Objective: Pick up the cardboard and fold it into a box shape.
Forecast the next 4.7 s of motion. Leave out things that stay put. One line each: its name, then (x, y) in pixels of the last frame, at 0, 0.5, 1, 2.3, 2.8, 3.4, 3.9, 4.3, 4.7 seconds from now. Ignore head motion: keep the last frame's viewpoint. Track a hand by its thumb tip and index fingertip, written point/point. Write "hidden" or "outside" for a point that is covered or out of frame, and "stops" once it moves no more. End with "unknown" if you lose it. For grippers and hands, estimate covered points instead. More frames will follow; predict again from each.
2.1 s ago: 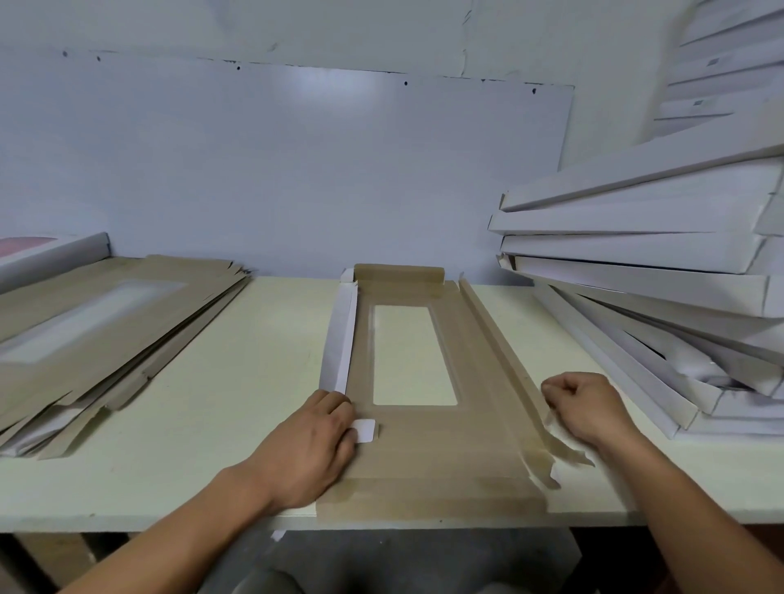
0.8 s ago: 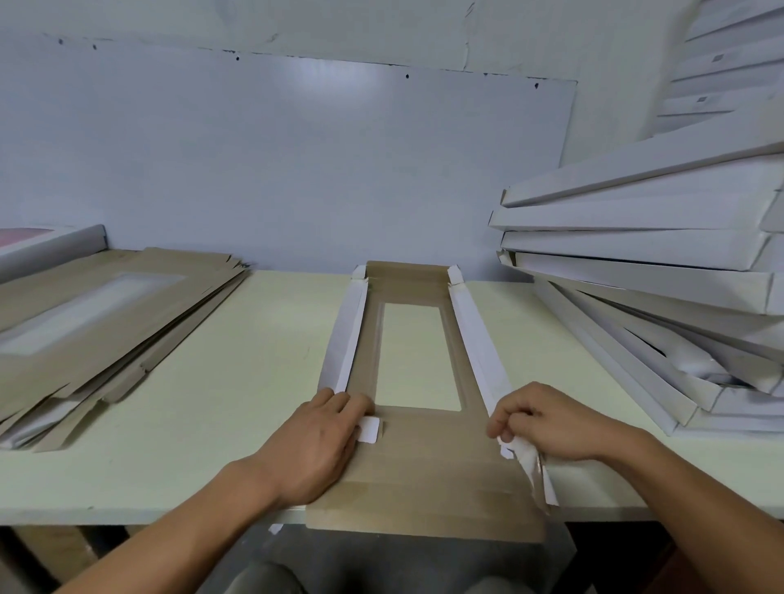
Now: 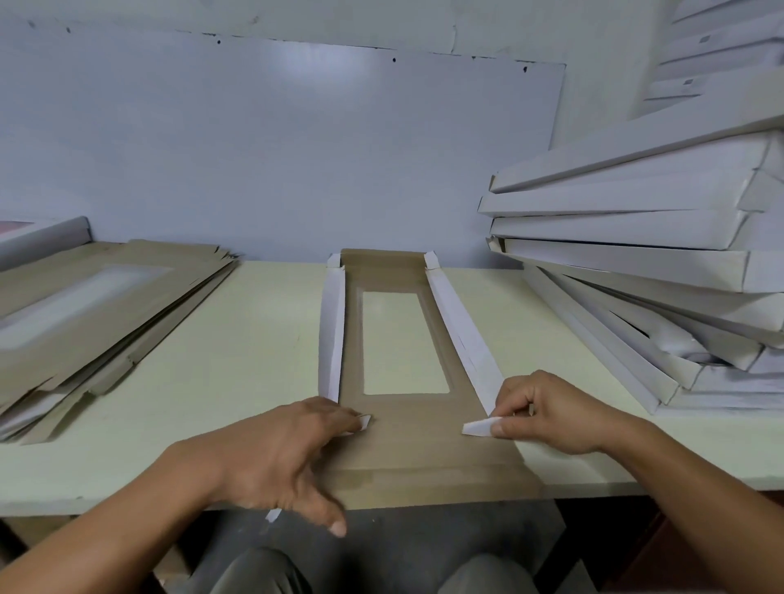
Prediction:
white and brown windowed cardboard box: (402, 350) (402, 350) (398, 345) (400, 340) (390, 359) (371, 365) (391, 344) (389, 341) (396, 341)
left hand: (352, 524)/(373, 412) (352, 432)/(362, 430) (347, 385)/(335, 409) (389, 421)/(399, 416) (284, 456)/(298, 441) (249, 377)/(285, 358) (361, 461)/(370, 470) (352, 419)/(310, 438) (370, 409)/(365, 414)
right hand: (490, 429)/(495, 434) (496, 419)/(520, 434) (477, 396)/(487, 425) (447, 414)/(469, 434) (458, 493)/(429, 423) (416, 409)/(439, 412) (351, 367)/(351, 380) (424, 473)/(398, 440) (381, 476)/(373, 456)

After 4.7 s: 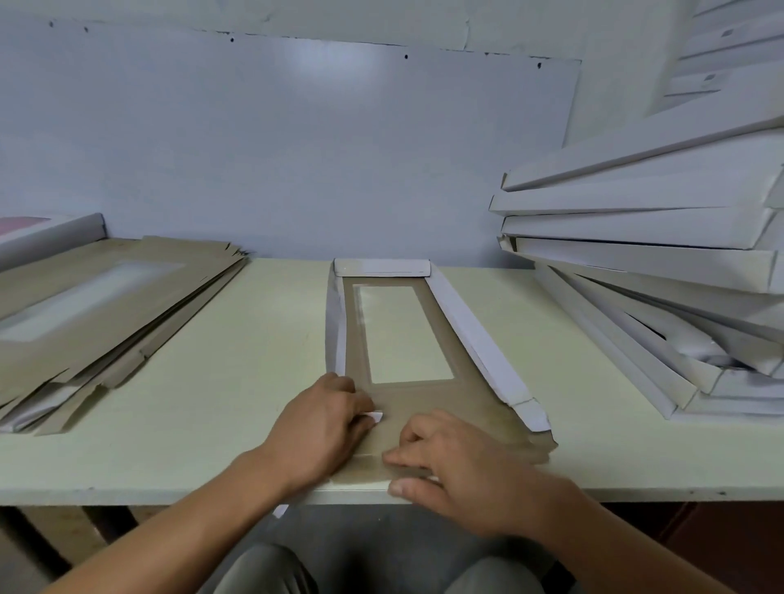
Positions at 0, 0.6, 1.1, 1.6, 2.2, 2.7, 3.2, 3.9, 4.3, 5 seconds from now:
left hand: (379, 407)/(373, 412) (363, 406)/(379, 398) (352, 414)/(347, 421) (382, 507)/(381, 417) (370, 400)/(350, 416) (358, 379)/(351, 396) (395, 398)/(371, 396) (382, 426)/(370, 433) (388, 425)/(356, 440) (387, 436)/(365, 449)
right hand: (389, 476)/(382, 456) (524, 408)/(519, 406) (520, 436)/(509, 423) (498, 416)/(507, 425) (516, 363)/(504, 411) (497, 392)/(496, 393) (470, 422)/(476, 425) (491, 426)/(484, 430) (480, 425)/(494, 437) (515, 406)/(546, 364)

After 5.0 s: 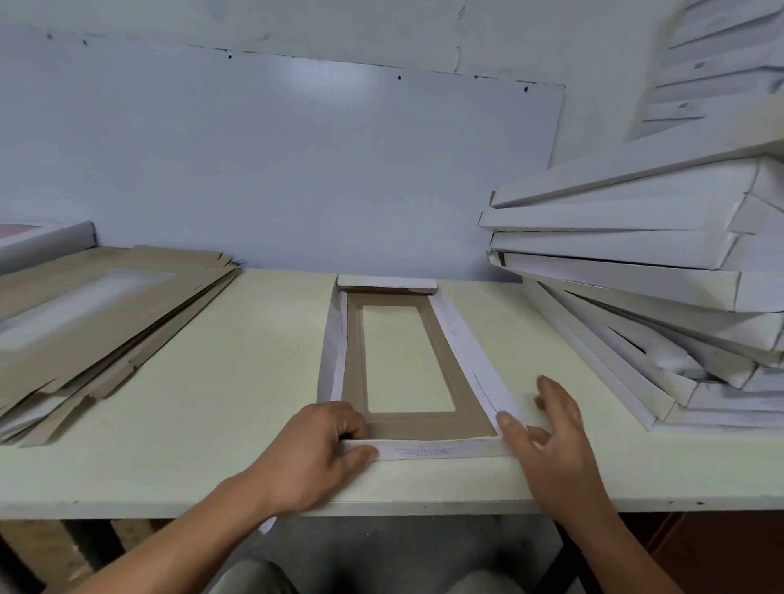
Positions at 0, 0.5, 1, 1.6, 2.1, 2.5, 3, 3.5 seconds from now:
white and brown windowed cardboard box: (404, 361) (419, 371) (418, 369) (432, 289) (540, 223) (625, 171) (732, 106) (732, 106)
left hand: (376, 447)/(354, 460) (418, 463)/(403, 483) (424, 487)/(421, 474) (338, 422)/(335, 402) unknown
right hand: (500, 417)/(530, 376) (478, 410)/(466, 420) (473, 403)/(473, 411) (527, 326)/(522, 321) unknown

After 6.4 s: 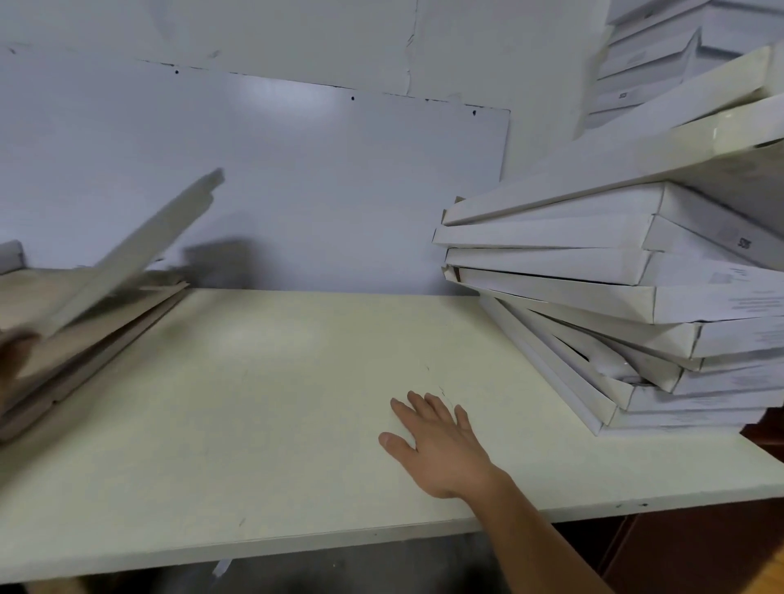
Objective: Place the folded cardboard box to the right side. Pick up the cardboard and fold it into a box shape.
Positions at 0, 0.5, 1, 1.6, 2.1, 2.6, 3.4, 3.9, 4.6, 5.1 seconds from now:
brown windowed cardboard box blank: hidden hidden (319, 355) (331, 370) (329, 383) (327, 387) (315, 387) (321, 389) (312, 387) (310, 380)
right hand: (388, 431)/(396, 393) (374, 427)/(379, 355) (375, 435)/(384, 445) (316, 475)/(326, 420) (464, 439)/(474, 399) (426, 452)/(415, 446) (376, 411)/(361, 399) (441, 417)/(436, 386) (280, 487)/(280, 502) (448, 410)/(397, 392)

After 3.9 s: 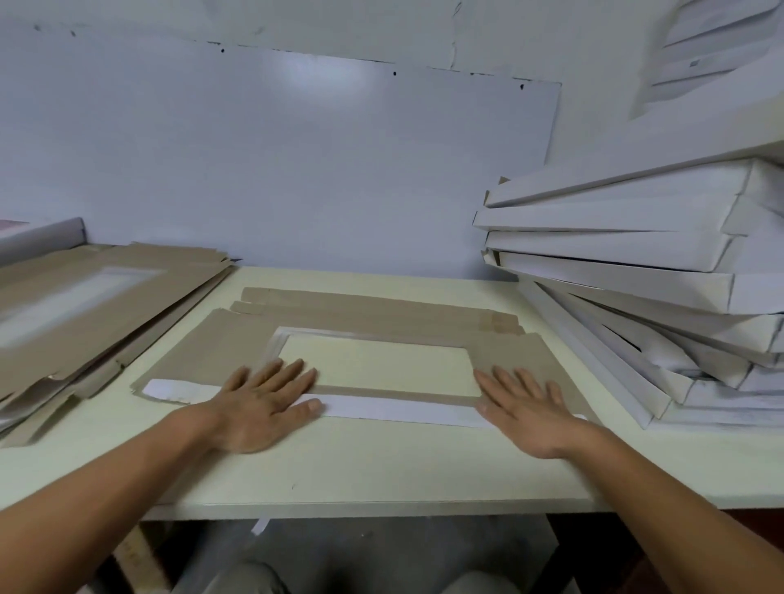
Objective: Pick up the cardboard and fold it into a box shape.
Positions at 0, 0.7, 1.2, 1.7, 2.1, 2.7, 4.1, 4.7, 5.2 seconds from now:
brown windowed cardboard box blank: (374, 365) (373, 365) (365, 358) (365, 368) (359, 366) (357, 368) (355, 365) (326, 361) (377, 355)
left hand: (319, 405)/(317, 367) (360, 455)/(380, 455) (282, 473)/(289, 485) (119, 343)/(176, 312) (339, 490)/(348, 416) (234, 444)/(242, 429) (203, 382)/(203, 348) (356, 472)/(395, 414) (274, 417)/(289, 435)
right hand: (480, 401)/(475, 370) (327, 456)/(328, 470) (489, 394)/(436, 374) (419, 409)/(445, 417) (374, 437)/(372, 396) (481, 441)/(461, 391) (457, 407)/(456, 374) (381, 459)/(397, 491) (423, 507)/(399, 451)

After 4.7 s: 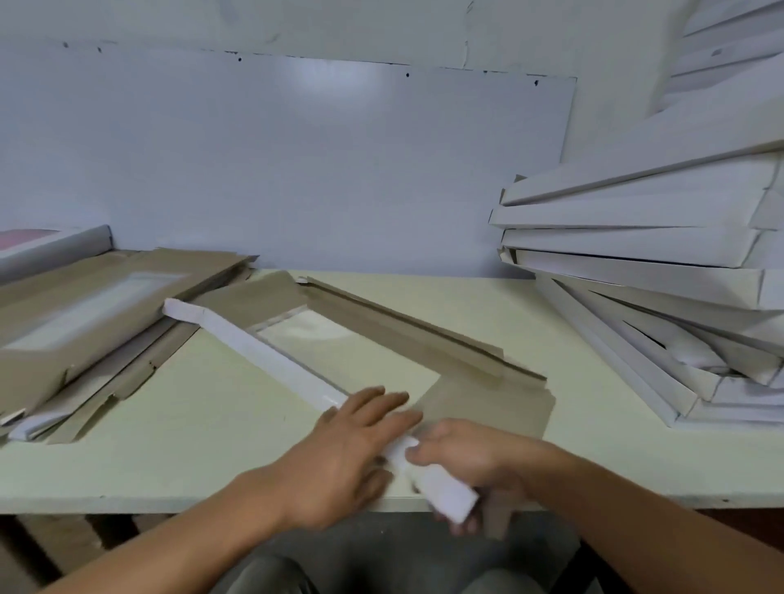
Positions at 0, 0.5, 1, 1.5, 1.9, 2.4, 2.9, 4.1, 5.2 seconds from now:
brown windowed cardboard box blank: (349, 360) (398, 354) (397, 352) (400, 352) (400, 351) (400, 353) (399, 354) (390, 344) (411, 346)
left hand: (382, 468)/(418, 412) (300, 415)/(316, 432) (347, 487)/(376, 407) (366, 494)/(337, 474) (353, 443)/(336, 439) (408, 463)/(394, 415) (372, 518)/(348, 421) (328, 374)/(338, 349) (394, 452)/(410, 426)
right hand: (405, 456)/(422, 487) (448, 503)/(422, 448) (436, 446)/(420, 412) (465, 469)/(458, 422) (434, 446)/(428, 443) (403, 442)/(386, 403) (445, 449)/(448, 396) (381, 392)/(398, 398) (422, 447)/(411, 405)

